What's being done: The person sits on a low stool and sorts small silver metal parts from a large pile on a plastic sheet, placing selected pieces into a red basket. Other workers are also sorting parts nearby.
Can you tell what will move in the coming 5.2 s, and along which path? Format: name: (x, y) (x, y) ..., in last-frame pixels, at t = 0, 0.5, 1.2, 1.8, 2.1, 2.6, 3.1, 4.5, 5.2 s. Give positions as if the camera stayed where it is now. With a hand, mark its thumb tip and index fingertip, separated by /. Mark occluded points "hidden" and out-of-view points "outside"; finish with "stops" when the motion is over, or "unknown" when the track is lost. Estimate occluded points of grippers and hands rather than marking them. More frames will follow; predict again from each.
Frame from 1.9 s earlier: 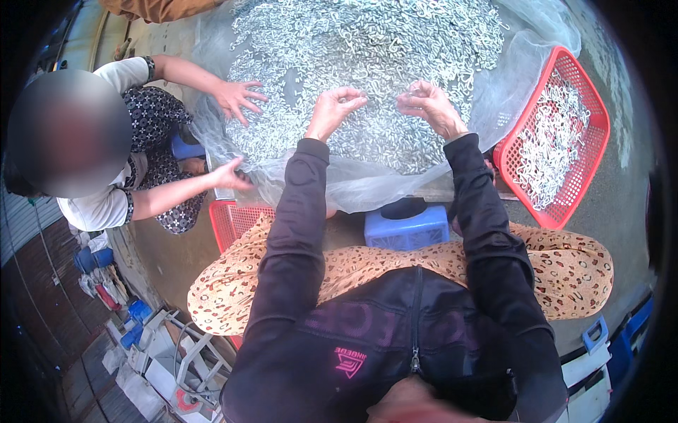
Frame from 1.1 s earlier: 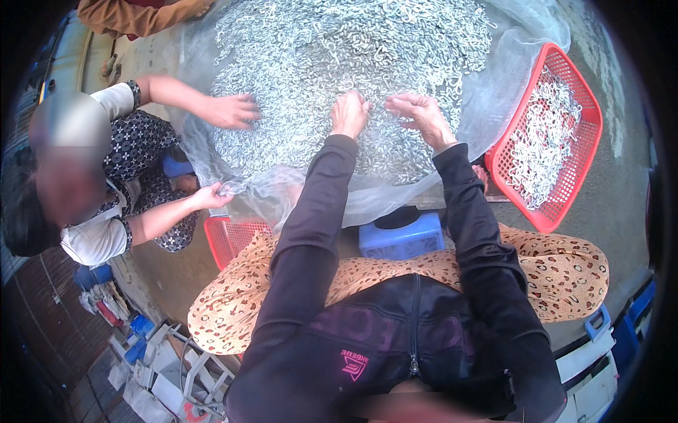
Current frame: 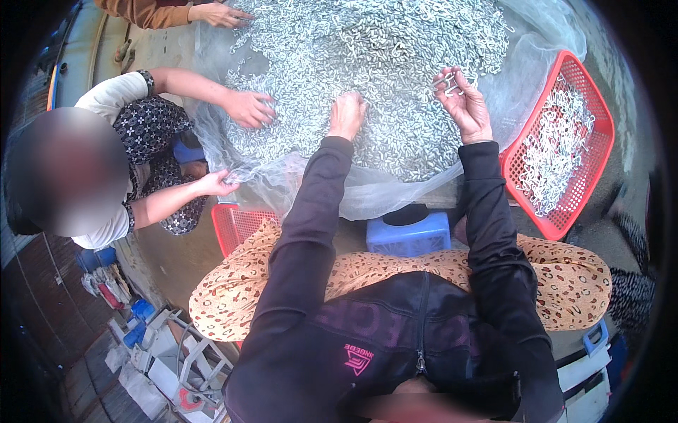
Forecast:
bunch of small silver metal hooks: (452, 85) (412, 101) (410, 105) (405, 112) (415, 106) (400, 109) (417, 106) (431, 95) (412, 104)
small cluster of silver metal hooks: (321, 91) (315, 88) (369, 81) (384, 102) (384, 95) (381, 92) (393, 92) (391, 99) (379, 79)
left hand: (369, 105)/(361, 100) (307, 75)/(320, 84) (368, 86)/(362, 85) (380, 100)/(375, 100) (377, 101)/(370, 100) (383, 96)/(375, 90) (383, 88)/(388, 91) (384, 101)/(383, 100) (369, 87)/(372, 87)
right hand: (458, 76)/(449, 68) (415, 93)/(410, 93) (413, 95)/(408, 94) (395, 95)/(386, 98) (404, 86)/(395, 88) (392, 95)/(385, 101) (407, 89)/(399, 89) (425, 64)/(400, 59) (407, 76)/(389, 83)

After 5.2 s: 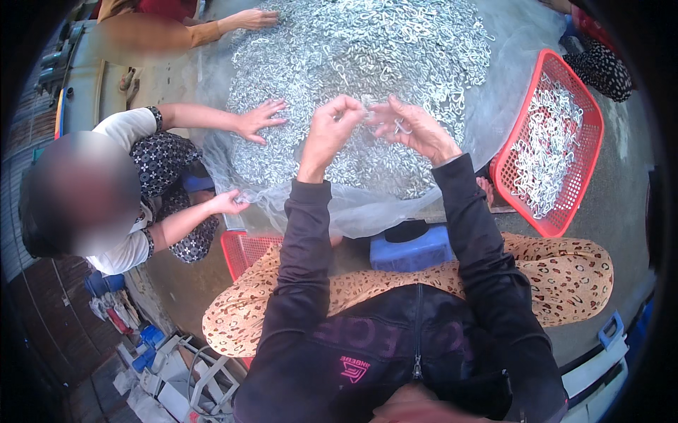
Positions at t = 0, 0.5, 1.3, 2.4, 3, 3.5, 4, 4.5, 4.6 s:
bunch of small silver metal hooks: (400, 126) (409, 122) (425, 124) hidden hidden hidden hidden (445, 131) (446, 129)
small cluster of silver metal hooks: (368, 106) (340, 117) hidden hidden (363, 118) hidden hidden (361, 140) (360, 142)
left hand: (359, 115)/(362, 114) (334, 102)/(347, 100) (358, 121)/(351, 122) (375, 135)/(371, 133) (366, 107)/(378, 103) (388, 124)/(384, 121) (385, 107)/(383, 101) (370, 132)/(362, 141) (367, 131)/(362, 140)
right hand: (394, 100)/(379, 108) (402, 129)/(404, 125) (421, 114)/(422, 120) (425, 122)/(425, 119) (424, 110)/(424, 113) (416, 115)/(419, 106) (407, 134)/(416, 134) (442, 113)/(431, 117) (442, 111)/(431, 115)

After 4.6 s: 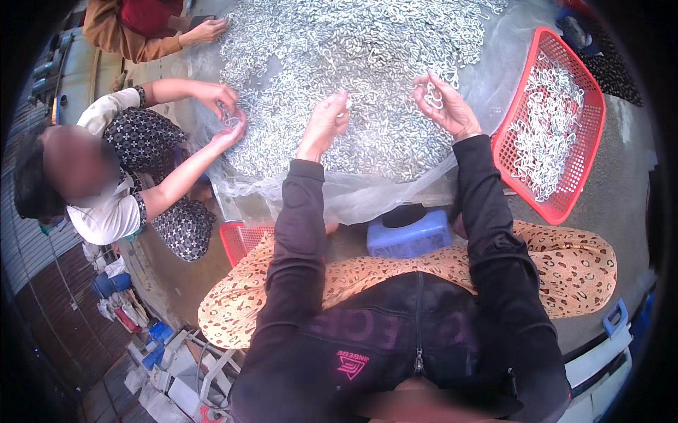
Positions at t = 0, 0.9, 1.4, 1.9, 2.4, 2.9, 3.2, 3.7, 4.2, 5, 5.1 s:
bunch of small silver metal hooks: (432, 96) (427, 89) (429, 89) (431, 88) (433, 88) (402, 104) (399, 111) (406, 106) (380, 114) hidden hidden
small cluster of silver metal hooks: (342, 112) (323, 104) hidden hidden hidden hidden (292, 116) (317, 105) (345, 95) hidden hidden
left hand: (349, 101)/(345, 110) (323, 83)/(325, 91) (361, 101)/(354, 99) (348, 106)/(344, 108) (365, 102)/(359, 97) (332, 95)/(335, 104) (289, 99)/(292, 106) (340, 116)/(334, 117) (346, 101)/(343, 101) (374, 105)/(375, 96) (357, 99)/(358, 92)
right hand: (427, 77)/(416, 83) (422, 73)/(417, 84) (426, 84)/(432, 90) (402, 86)/(401, 85) (431, 79)/(423, 72) (392, 88)/(383, 93) (385, 89)/(375, 94) (391, 83)/(380, 86) (381, 88)/(360, 94) (555, 130)/(565, 124) (550, 118)/(565, 107)

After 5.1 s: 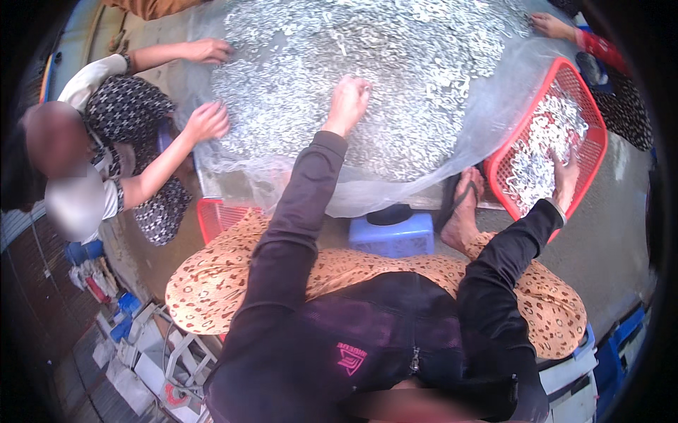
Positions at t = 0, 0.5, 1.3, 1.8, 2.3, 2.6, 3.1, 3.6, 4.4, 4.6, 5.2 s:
handful of small silver metal hooks: hidden hidden (346, 89) (357, 105) hidden hidden hidden (365, 109) (358, 110) (357, 111) (381, 107)
few small silver metal hooks: hidden hidden hidden hidden hidden hidden hidden (305, 110) (295, 105) (293, 103) (308, 102)
left hand: (363, 92)/(364, 85) (338, 88)/(345, 78) (293, 106)/(305, 80) (308, 104)/(311, 99) (317, 114)/(311, 107) (324, 130)/(314, 123) (323, 114)/(319, 117) (292, 101)/(304, 112) (320, 101)/(322, 114) (285, 95)/(296, 107) (344, 111)/(340, 104)
right hand: (551, 145)/(567, 138) (427, 97)/(441, 74) (349, 94)/(336, 86) (359, 113)/(373, 82) (369, 111)/(369, 98) (364, 130)/(363, 122) (348, 118)/(346, 106) (373, 105)/(371, 101) (352, 115)/(363, 107) (351, 111)/(358, 108) (383, 98)/(378, 96)

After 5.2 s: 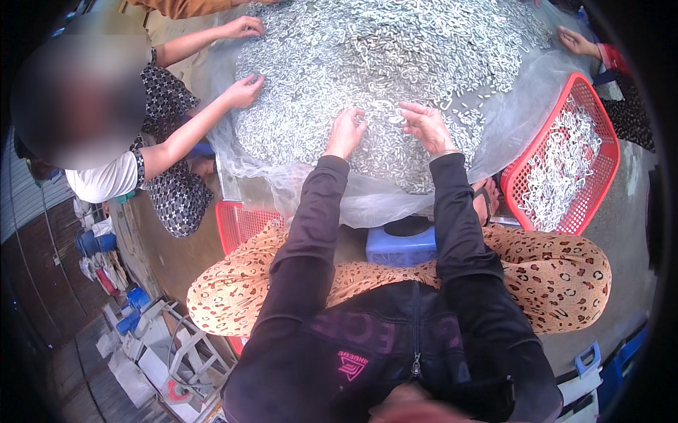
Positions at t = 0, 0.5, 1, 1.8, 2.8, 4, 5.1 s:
handful of small silver metal hooks: (400, 119) (405, 104) (399, 118) (413, 108) (424, 99) hidden hidden
few small silver metal hooks: (331, 112) (343, 112) hidden hidden (323, 123) hidden (350, 105)
left hand: (365, 121)/(361, 114) (340, 96)/(348, 101) (388, 110)/(384, 109) (361, 125)/(356, 121) (332, 126)/(329, 131) (315, 110)/(317, 110) (343, 101)/(341, 105)
right hand: (403, 110)/(398, 108) (427, 87)/(399, 83) (408, 117)/(410, 80) (412, 102)/(411, 67) (427, 74)/(426, 88) (377, 96)/(381, 90) (393, 104)/(394, 109)

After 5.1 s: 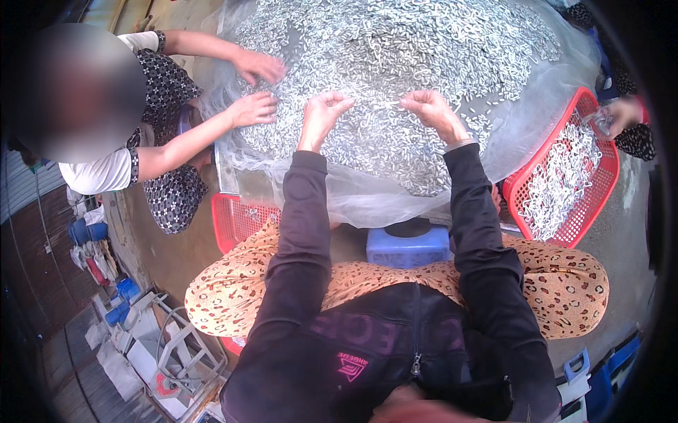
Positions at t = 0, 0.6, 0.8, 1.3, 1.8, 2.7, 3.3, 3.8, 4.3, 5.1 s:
handful of small silver metal hooks: hidden hidden hidden hidden hidden (440, 96) (446, 103) (449, 108) (529, 130) hidden
few small silver metal hooks: (358, 102) (381, 93) (377, 91) (367, 85) (323, 102) hidden hidden (343, 77) hidden hidden
left hand: (351, 97)/(349, 101) (371, 98)/(371, 103) (383, 97)/(382, 103) (362, 84)/(362, 88) (308, 95)/(319, 97) (321, 100)/(327, 93) (337, 109)/(335, 105) (353, 92)/(344, 89) (496, 73)/(496, 60) (402, 126)/(406, 123)
right hand: (402, 104)/(403, 109) (406, 86)/(406, 82) (402, 85)/(399, 84) (414, 73)/(399, 74) (388, 115)/(396, 110) (445, 86)/(431, 75) (492, 96)/(494, 105) (470, 84)/(438, 74) (541, 116)/(527, 113) (459, 83)/(479, 68)

